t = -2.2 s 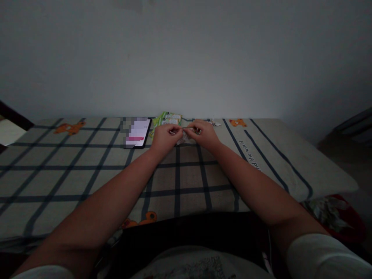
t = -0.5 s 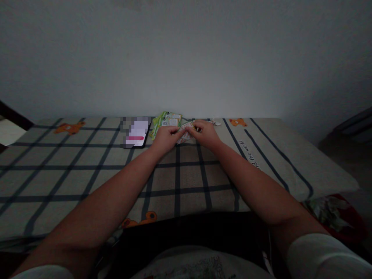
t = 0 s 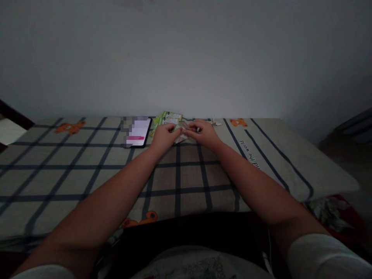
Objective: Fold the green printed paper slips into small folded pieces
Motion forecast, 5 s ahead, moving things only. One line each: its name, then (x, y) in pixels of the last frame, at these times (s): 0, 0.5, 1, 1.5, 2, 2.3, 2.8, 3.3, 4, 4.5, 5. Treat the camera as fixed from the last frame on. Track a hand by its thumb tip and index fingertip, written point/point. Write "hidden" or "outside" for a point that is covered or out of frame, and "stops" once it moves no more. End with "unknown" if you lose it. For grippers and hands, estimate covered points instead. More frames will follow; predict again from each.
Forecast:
green and white printed paper slip: (180, 137) (180, 137) (180, 134) (180, 137) (178, 136) (176, 132) (176, 132) (176, 132) (178, 132) (178, 129) (178, 128)
small folded printed paper slip: (184, 127) (183, 127) (185, 124) (184, 126) (182, 127) (182, 124) (188, 119) (185, 121) (194, 117) (198, 126) (199, 125)
left hand: (182, 129)/(177, 137) (185, 131)/(181, 135) (182, 129)/(182, 128) (183, 132)/(181, 131) (185, 131)/(185, 129) (186, 132)/(183, 129) (185, 131)/(185, 130) (184, 131)/(182, 129) (184, 130)/(182, 129) (180, 124)/(177, 123) (178, 127)/(178, 122)
right hand: (184, 131)/(187, 131) (184, 130)/(189, 134) (186, 128)/(188, 129) (189, 131)/(187, 132) (185, 131)/(185, 132) (186, 130)/(188, 133) (188, 125)/(187, 128) (187, 128)/(189, 132) (193, 121)/(194, 128) (200, 123)/(201, 119) (199, 131)/(200, 129)

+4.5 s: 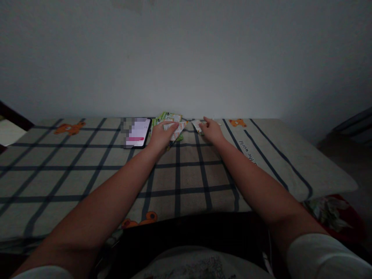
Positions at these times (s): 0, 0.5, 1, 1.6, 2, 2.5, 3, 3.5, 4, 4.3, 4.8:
green and white printed paper slip: (177, 129) (177, 128) (181, 127) (182, 123) (182, 123) (181, 125) (179, 126) (180, 126) (183, 129) stops
left hand: (179, 124)/(177, 123) (178, 127)/(178, 122) (184, 126)/(184, 120) (188, 132)/(183, 116) (177, 127)/(173, 110) (176, 124)/(177, 119) (173, 125)/(173, 118) (178, 119)/(182, 121) (186, 133)/(186, 131) (185, 129)/(178, 112) (186, 129)/(185, 132)
right hand: (199, 124)/(201, 120) (198, 132)/(199, 130) (183, 132)/(180, 125) (184, 135)/(180, 123) (190, 125)/(188, 130) (193, 125)/(197, 106) (191, 138)/(181, 130) (185, 133)/(188, 136) (186, 130)/(190, 123) (186, 128)/(189, 131) (187, 125)/(194, 134)

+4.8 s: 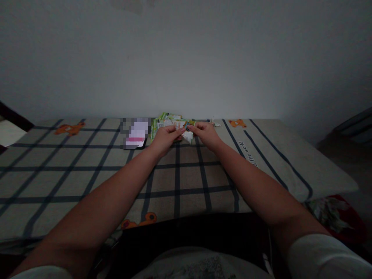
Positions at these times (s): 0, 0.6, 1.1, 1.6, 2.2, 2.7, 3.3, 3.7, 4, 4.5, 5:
left hand: (186, 129)/(185, 132) (185, 129)/(180, 135) (186, 129)/(181, 134) (181, 125)/(179, 128) (178, 120)/(177, 122) (175, 119)/(173, 122) (170, 118)/(167, 121) (168, 117)/(165, 120) (185, 126)/(180, 131) (181, 125)/(176, 134) (183, 126)/(180, 132)
right hand: (187, 125)/(194, 135) (189, 124)/(190, 128) (189, 124)/(190, 127) (192, 122)/(193, 126) (190, 123)/(192, 127) (189, 124)/(191, 128) (188, 126)/(189, 129) (187, 127)/(189, 129) (191, 122)/(193, 126) (191, 122)/(190, 127) (190, 125)/(190, 126)

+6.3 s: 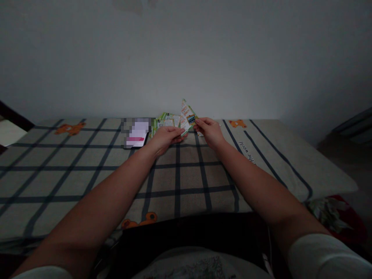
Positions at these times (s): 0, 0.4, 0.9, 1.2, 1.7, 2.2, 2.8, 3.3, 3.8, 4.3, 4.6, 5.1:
green and white printed paper slip: (188, 118) (190, 116) (191, 116) (189, 118) (184, 123) (185, 124) (188, 125) (182, 124) (179, 122) (179, 122) (184, 117) (187, 120)
left hand: (186, 130)/(185, 133) (185, 132)/(185, 132) (188, 135)/(188, 129) (188, 132)/(187, 128) (184, 127)/(183, 130) (185, 128)/(182, 123) (189, 132)/(188, 122) (178, 124)/(179, 120) (174, 125)/(174, 119) (172, 121)/(172, 113) (176, 126)/(179, 119) (180, 125)/(173, 113)
right hand: (195, 119)/(196, 121) (196, 118)/(197, 120) (197, 118)/(198, 120) (196, 119)/(197, 121) (193, 121)/(191, 124) (191, 123)/(191, 125) (191, 125)/(188, 128) (193, 121)/(191, 124) (192, 126)/(194, 119) (191, 130)/(186, 126) (194, 121)/(194, 126) (194, 121)/(196, 116)

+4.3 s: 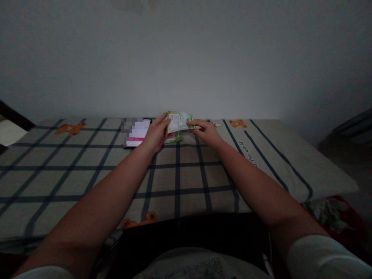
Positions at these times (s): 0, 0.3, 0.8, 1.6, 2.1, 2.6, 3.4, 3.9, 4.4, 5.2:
green and white printed paper slip: (179, 122) (183, 117) (186, 120) (188, 132) (190, 134) (187, 135) (185, 132) (187, 133) (187, 133) (186, 128)
left hand: (172, 121)/(172, 113) (176, 126)/(178, 119) (179, 125)/(173, 113) (188, 133)/(186, 132) (190, 135)/(188, 136) (187, 133)/(185, 137) (185, 130)/(182, 132) (186, 131)/(183, 133) (186, 133)/(184, 135) (185, 128)/(183, 129)
right hand: (190, 130)/(186, 126) (194, 121)/(194, 126) (194, 121)/(196, 116) (190, 124)/(189, 124) (190, 125)/(190, 124) (189, 126)/(188, 125) (188, 129)/(188, 129) (189, 126)/(191, 127) (191, 123)/(195, 126) (189, 126)/(191, 130)

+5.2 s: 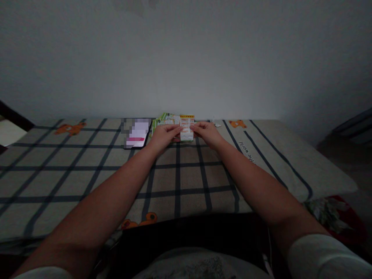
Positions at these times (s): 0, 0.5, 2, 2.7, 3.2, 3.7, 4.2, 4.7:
left hand: (186, 128)/(184, 130) (183, 129)/(182, 131) (184, 131)/(181, 134) (186, 129)/(182, 129) (185, 130)/(182, 127) (175, 124)/(175, 123) (172, 125)/(176, 122) (176, 123)/(176, 119)
right hand: (189, 127)/(192, 131) (188, 129)/(189, 130) (188, 127)/(190, 130) (185, 133)/(185, 126) (185, 134)/(185, 123) (194, 124)/(195, 127) (195, 125)/(191, 123) (194, 123)/(191, 120)

